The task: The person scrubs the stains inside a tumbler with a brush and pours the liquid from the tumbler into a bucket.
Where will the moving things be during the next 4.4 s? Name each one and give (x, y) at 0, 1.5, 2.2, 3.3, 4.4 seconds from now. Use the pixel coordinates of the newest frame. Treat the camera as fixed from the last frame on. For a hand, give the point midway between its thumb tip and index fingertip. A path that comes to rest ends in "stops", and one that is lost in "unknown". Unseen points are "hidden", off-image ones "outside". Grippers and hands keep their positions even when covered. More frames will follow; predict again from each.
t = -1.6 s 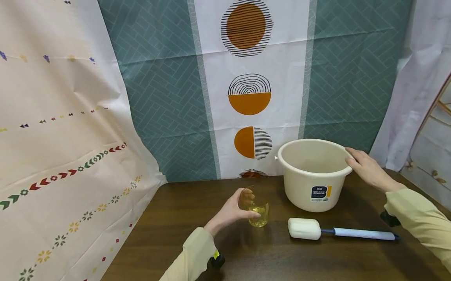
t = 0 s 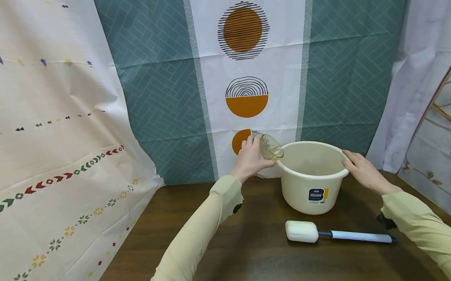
yellow glass tumbler: (268, 148) (286, 146) (285, 137) (268, 149) (254, 206)
left hand: (267, 149) (285, 145) (297, 139) (266, 151) (252, 204)

